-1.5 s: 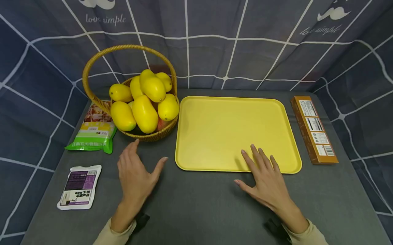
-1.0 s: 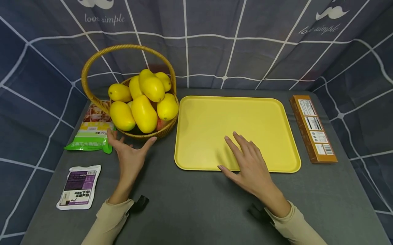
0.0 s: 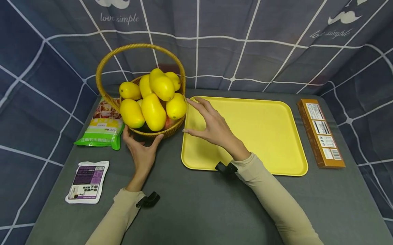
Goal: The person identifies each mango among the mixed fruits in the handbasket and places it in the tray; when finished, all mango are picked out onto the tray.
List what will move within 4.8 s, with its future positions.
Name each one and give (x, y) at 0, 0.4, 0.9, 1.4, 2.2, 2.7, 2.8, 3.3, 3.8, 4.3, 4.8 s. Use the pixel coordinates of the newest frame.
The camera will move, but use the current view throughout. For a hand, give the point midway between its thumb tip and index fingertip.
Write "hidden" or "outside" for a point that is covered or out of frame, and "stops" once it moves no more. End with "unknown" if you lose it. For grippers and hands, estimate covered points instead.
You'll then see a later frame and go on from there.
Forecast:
yellow mango: (162, 84) (162, 84) (162, 84) (161, 84) (162, 83) (172, 90) (175, 91) (193, 97) (206, 105) (203, 109) (203, 110)
right hand: (184, 116) (174, 100) (160, 89) (155, 88) (157, 88) (169, 96) (172, 97) (191, 103) (203, 108) (200, 111) (200, 112)

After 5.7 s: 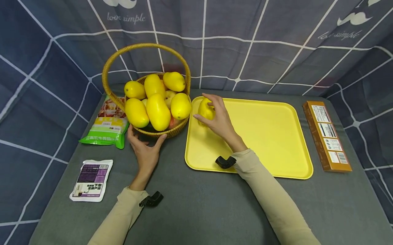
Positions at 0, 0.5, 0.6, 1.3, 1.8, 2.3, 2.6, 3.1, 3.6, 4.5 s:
yellow mango: (181, 106) (180, 106) (180, 107) (179, 107) (181, 108) (191, 110) (197, 112) (208, 111) (224, 107) (228, 111)
right hand: (197, 105) (178, 103) (176, 103) (174, 107) (177, 110) (188, 114) (194, 117) (205, 116) (220, 110) (224, 113)

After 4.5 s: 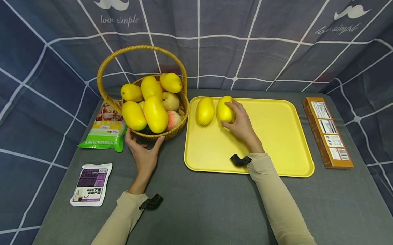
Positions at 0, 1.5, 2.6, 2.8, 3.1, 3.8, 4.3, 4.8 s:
yellow mango: (155, 114) (155, 114) (155, 114) (156, 113) (159, 113) (180, 113) (196, 113) (232, 105)
right hand: (222, 113) (200, 112) (148, 120) (149, 120) (153, 119) (175, 120) (191, 120) (227, 110)

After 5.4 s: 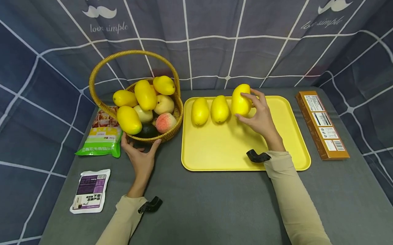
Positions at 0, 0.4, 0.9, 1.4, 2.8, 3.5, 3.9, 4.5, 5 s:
yellow mango: (129, 120) (129, 120) (129, 120) (129, 120) (129, 120) (129, 118) (129, 118) (137, 114) (151, 114)
right hand: (238, 105) (239, 108) (239, 108) (239, 107) (161, 116) (123, 121) (118, 122) (129, 119) (145, 119)

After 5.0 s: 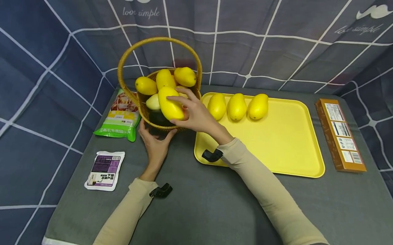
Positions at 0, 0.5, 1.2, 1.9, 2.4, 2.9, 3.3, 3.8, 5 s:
yellow mango: (171, 104) (187, 107) (212, 125) (217, 135) (215, 137) (215, 139) (214, 139) (213, 139) (217, 140)
right hand: (167, 109) (185, 114) (211, 132) (215, 142) (214, 144) (213, 145) (212, 145) (211, 145) (213, 132)

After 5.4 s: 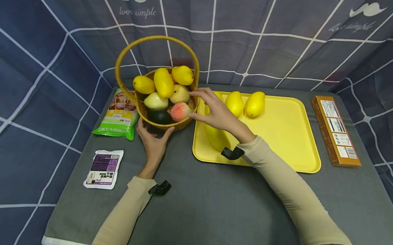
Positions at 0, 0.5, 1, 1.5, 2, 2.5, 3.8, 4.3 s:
yellow mango: (164, 83) (164, 83) (163, 82) (162, 82) (164, 86) (174, 89) (210, 107) (229, 118)
right hand: (187, 104) (164, 89) (155, 86) (154, 89) (158, 92) (168, 96) (208, 116) (227, 128)

